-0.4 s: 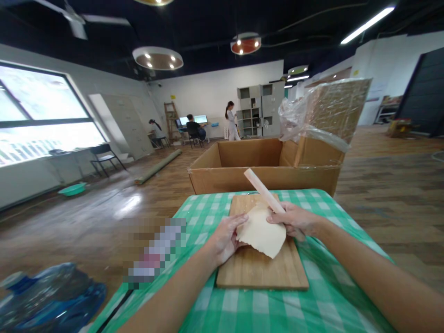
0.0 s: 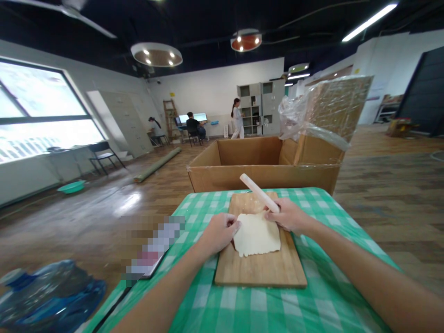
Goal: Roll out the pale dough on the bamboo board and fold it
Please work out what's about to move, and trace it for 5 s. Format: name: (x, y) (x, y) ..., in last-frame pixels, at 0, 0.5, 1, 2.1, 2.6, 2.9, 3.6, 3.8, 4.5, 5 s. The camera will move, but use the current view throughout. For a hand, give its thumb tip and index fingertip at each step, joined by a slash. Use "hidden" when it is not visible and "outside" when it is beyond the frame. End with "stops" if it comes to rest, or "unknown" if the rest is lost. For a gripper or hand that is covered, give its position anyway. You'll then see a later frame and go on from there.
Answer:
wooden rolling pin: (264, 198) (249, 217) (254, 219) (254, 216) (254, 226) (254, 224) (255, 215) (254, 214) (251, 204) (257, 196)
left hand: (241, 225)/(235, 234) (234, 208)/(235, 198) (249, 216)/(249, 207) (251, 211)/(247, 204) (254, 244)/(247, 218) (253, 235)/(246, 214) (249, 209)/(245, 199) (249, 207)/(243, 197) (233, 210)/(237, 211) (247, 227)/(249, 218)
right hand: (267, 218)/(266, 213) (258, 225)/(266, 225) (261, 211)/(258, 206) (258, 208)/(259, 201) (265, 227)/(263, 209) (264, 221)/(263, 208) (258, 207)/(255, 199) (255, 204)/(258, 194) (256, 209)/(260, 205) (266, 203)/(270, 205)

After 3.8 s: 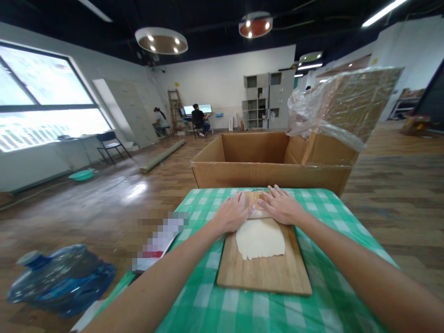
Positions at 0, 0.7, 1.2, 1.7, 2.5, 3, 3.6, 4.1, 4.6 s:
wooden rolling pin: (258, 214) (255, 205) (262, 196) (297, 180) (291, 185) (284, 187) (289, 181) (262, 186) (262, 182)
left hand: (253, 207)/(247, 196) (237, 211)/(241, 212) (250, 228)/(253, 218) (257, 236)/(265, 221) (260, 237)/(260, 215) (263, 241)/(258, 215) (258, 233)/(248, 212) (258, 233)/(247, 210) unknown
right hand: (260, 204)/(262, 193) (260, 209)/(264, 205) (270, 203)/(274, 205) (278, 183)/(288, 193) (271, 195)/(281, 208) (263, 201)/(276, 214) (269, 184)/(281, 195) (247, 184)/(258, 196) (248, 182)/(258, 192)

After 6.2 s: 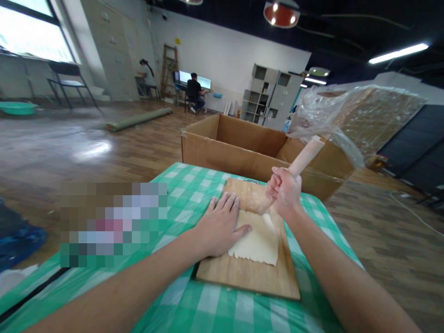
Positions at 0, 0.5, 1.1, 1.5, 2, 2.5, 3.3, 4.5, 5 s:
pale dough sheet: (257, 238) (257, 238) (257, 238) (257, 238) (257, 238) (257, 238) (257, 238) (256, 220) (257, 228)
wooden rolling pin: (290, 175) (289, 176) (279, 176) (260, 172) (262, 172) (271, 172) (294, 207) (294, 211) (295, 210)
left hand: (251, 226)/(240, 201) (251, 226)/(240, 201) (251, 226)/(239, 200) (251, 227)/(240, 201) (250, 227)/(240, 201) (250, 227)/(239, 200) (251, 232)/(236, 213) (254, 202)/(251, 204) (258, 213)/(254, 213)
right hand: (272, 169)/(281, 185) (270, 170)/(279, 187) (260, 170)/(268, 189) (242, 164)/(253, 180) (243, 167)/(252, 183) (257, 163)/(264, 181) (273, 202)/(283, 206) (273, 208)/(278, 209) (275, 205)/(274, 205)

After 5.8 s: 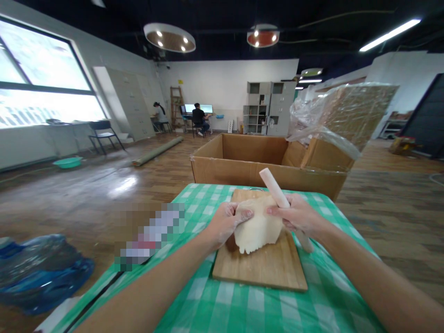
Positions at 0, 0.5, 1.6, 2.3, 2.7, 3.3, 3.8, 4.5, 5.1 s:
pale dough sheet: (257, 224) (258, 219) (262, 209) (271, 254) (270, 258) (261, 236) (259, 240) stops
wooden rolling pin: (284, 207) (287, 205) (299, 196) (282, 211) (279, 219) (279, 202) (258, 225) stops
left hand: (256, 213)/(257, 215) (252, 208)/(254, 213) (250, 208)/(253, 210) (261, 243)/(255, 217) (259, 242)/(252, 219) (249, 223)/(243, 202) (251, 221)/(253, 216) (253, 235)/(245, 225) (244, 225)/(236, 224)
right hand: (266, 210)/(279, 213) (267, 205)/(284, 213) (281, 207)/(281, 210) (275, 228)/(286, 226) (283, 239)/(289, 234) (273, 208)/(277, 210) (262, 235)/(264, 222) (276, 239)/(278, 227) (271, 236)/(279, 227)

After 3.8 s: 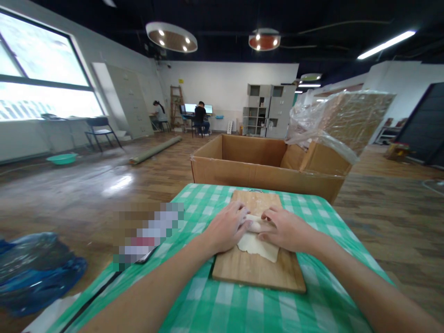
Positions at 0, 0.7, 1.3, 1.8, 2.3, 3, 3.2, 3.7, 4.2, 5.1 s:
left hand: (251, 222)/(253, 217) (252, 237)/(245, 226) (244, 226)/(236, 225) (253, 223)/(252, 210) (248, 212)/(251, 210) (252, 233)/(248, 214) (252, 227)/(247, 211) (250, 208)/(248, 202) (251, 214)/(245, 201) (255, 222)/(248, 210)
right hand: (262, 236)/(264, 224) (276, 241)/(277, 228) (271, 237)/(278, 228) (267, 216)/(264, 214) (267, 209)/(264, 206) (267, 228)/(269, 213) (266, 223)/(265, 215) (265, 209)/(259, 203) (263, 214)/(266, 204) (266, 220)/(262, 212)

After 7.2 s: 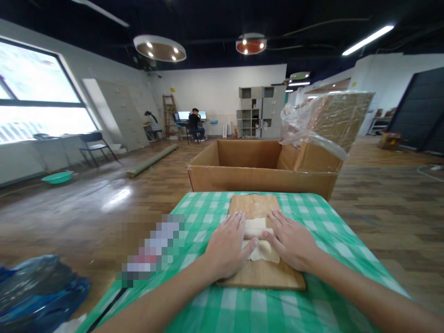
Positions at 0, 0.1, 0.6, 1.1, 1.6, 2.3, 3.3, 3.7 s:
wooden rolling pin: (256, 234) (256, 233) (255, 218) (256, 224) (256, 231) (255, 217) (255, 227) (255, 215)
left hand: (256, 241)/(247, 218) (255, 236)/(246, 216) (248, 206)/(248, 204) (251, 219)/(244, 208) (256, 240)/(246, 218) (248, 211)/(249, 205) (254, 228)/(245, 211) (249, 208)/(250, 205)
right hand: (265, 234)/(269, 216) (265, 229)/(268, 215) (262, 208)/(258, 203) (262, 218)/(263, 210) (265, 236)/(264, 216) (260, 209)/(258, 202) (262, 223)/(260, 211) (260, 208)/(254, 202)

